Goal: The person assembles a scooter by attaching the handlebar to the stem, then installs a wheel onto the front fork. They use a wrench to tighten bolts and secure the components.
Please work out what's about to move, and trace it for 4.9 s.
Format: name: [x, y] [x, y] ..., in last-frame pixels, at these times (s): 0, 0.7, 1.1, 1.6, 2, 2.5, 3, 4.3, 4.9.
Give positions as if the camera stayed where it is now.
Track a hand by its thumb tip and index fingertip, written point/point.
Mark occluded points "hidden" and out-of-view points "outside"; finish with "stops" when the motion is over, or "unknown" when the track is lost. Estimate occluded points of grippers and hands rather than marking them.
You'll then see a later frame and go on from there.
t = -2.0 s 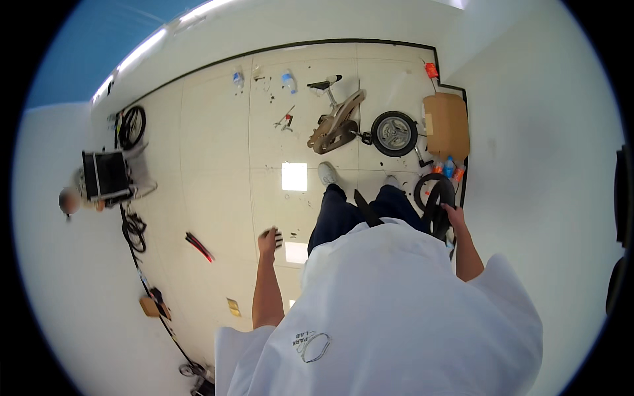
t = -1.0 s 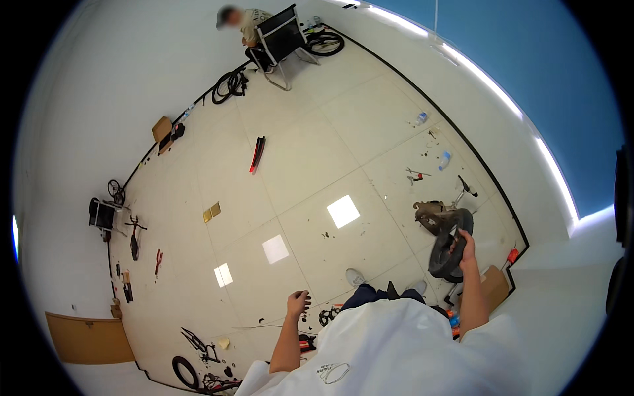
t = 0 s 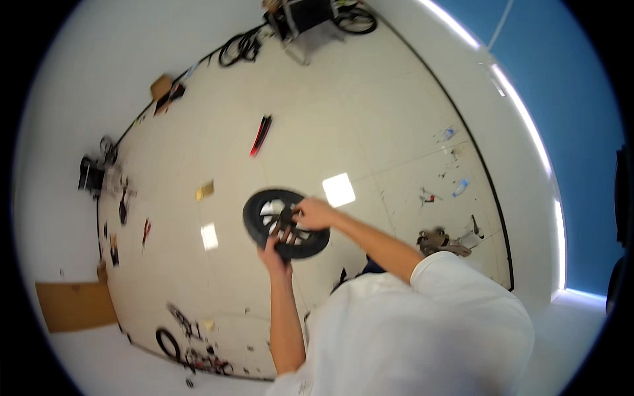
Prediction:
small black spoked wheel: [287, 224] [285, 187] [279, 165] [304, 204] [317, 250] [314, 192] [401, 104] [435, 98] [438, 101]
dark metal axle bolt: hidden hidden hidden [326, 210] [360, 318] hidden hidden [451, 125] [443, 109]
left hand: [277, 239]/[267, 226] [276, 189]/[272, 178] [269, 168]/[273, 156] [291, 205]/[300, 191] [300, 246]/[309, 232] [298, 190]/[303, 181] [393, 97]/[392, 96] [430, 92]/[431, 95] [434, 94]/[435, 98]
right hand: [296, 218]/[295, 213] [293, 197]/[294, 181] [286, 175]/[291, 168] [325, 218]/[319, 211] [360, 317]/[355, 316] [347, 327]/[343, 327] [394, 257]/[389, 258] [452, 125]/[453, 126] [442, 110]/[443, 110]

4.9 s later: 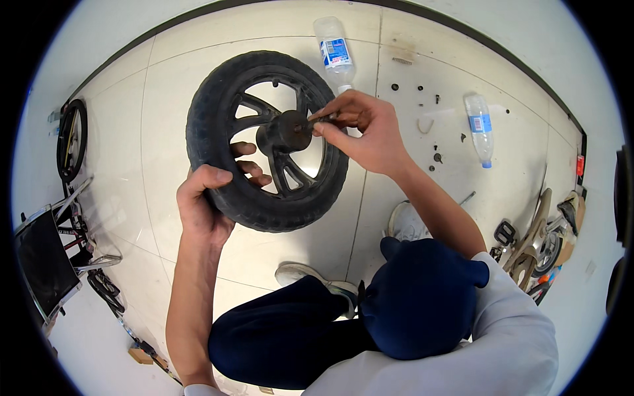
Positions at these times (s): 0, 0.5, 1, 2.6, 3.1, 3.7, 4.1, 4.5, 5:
small black spoked wheel: [268, 142] [261, 142] [257, 150] [285, 158] [295, 159] [296, 162] [303, 160] [305, 154] [337, 164]
round black hub cap: [293, 131] [294, 136] [284, 145] [403, 174] stops
dark metal axle bolt: [321, 120] [317, 134] [319, 139] [404, 135] [317, 160] [314, 162] [324, 162] [333, 161] [304, 159]
left hand: [221, 175]/[247, 144] [236, 183]/[248, 139] [238, 181]/[243, 145] [230, 185]/[247, 167] [233, 186]/[255, 161] [237, 190]/[260, 162] [246, 189]/[270, 158] [282, 197]/[284, 156] [359, 225]/[339, 185]
right hand: [321, 130]/[324, 119] [311, 144]/[316, 138] [330, 146]/[336, 144] [389, 139]/[396, 128] [328, 158]/[326, 147] [324, 168]/[319, 158] [329, 172]/[324, 163] [331, 168]/[331, 161] [341, 175]/[339, 160]

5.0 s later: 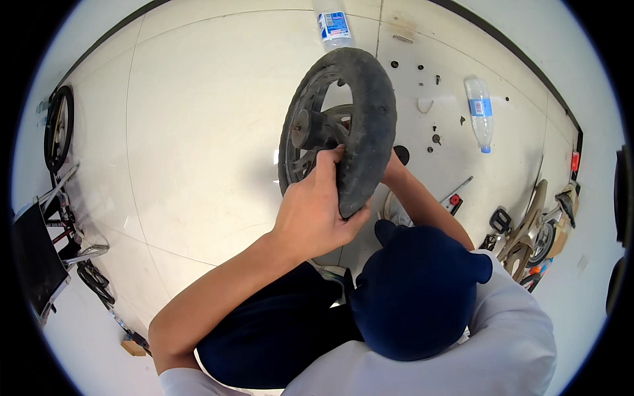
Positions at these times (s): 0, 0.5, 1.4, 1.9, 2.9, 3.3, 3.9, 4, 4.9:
small black spoked wheel: [337, 132] [332, 124] [282, 121] [274, 115] [283, 124] [292, 118] [269, 123] [277, 118] [285, 116]
round black hub cap: [400, 154] [400, 154] [400, 154] [395, 146] [321, 113] [317, 105] [303, 112] [317, 107] [351, 138]
dark metal axle bolt: [298, 128] [295, 131] hidden hidden hidden hidden hidden hidden [339, 114]
left hand: [361, 201]/[338, 154] [351, 180]/[325, 149] [273, 131]/[279, 125] [266, 119]/[272, 111] [277, 137]/[279, 127] [294, 132]/[296, 116] [269, 124]/[271, 113] [269, 126]/[272, 115] [279, 119]/[284, 111]
right hand: [340, 146]/[337, 129] [333, 137]/[327, 140] [318, 122]/[316, 119] [392, 159]/[393, 136] [325, 131]/[315, 98] [316, 121]/[310, 98] [302, 124]/[305, 115] [316, 113]/[312, 117] [331, 119]/[329, 109]

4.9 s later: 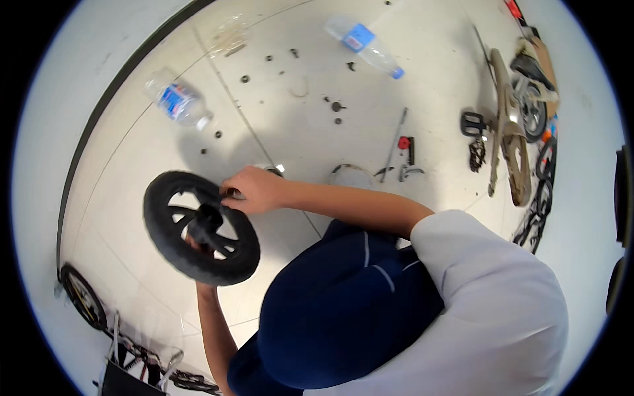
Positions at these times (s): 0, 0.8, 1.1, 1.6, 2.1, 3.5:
small black spoked wheel: [202, 228] [189, 242] [190, 239] [197, 250] [195, 249] [198, 240]
dark metal axle bolt: [233, 194] [240, 169] [278, 156] stops
small black nut: [245, 79] [245, 79] [245, 79] [231, 185] hidden hidden
left hand: [198, 236]/[199, 223] [181, 246]/[189, 238] [179, 246]/[182, 236] [187, 251]/[201, 246] [186, 251]/[199, 247] [189, 243]/[197, 237]
right hand: [230, 203]/[224, 195] [251, 171]/[249, 165] [270, 124]/[271, 116] [232, 192]/[229, 186] [270, 207]/[256, 181] [221, 148]/[223, 139]

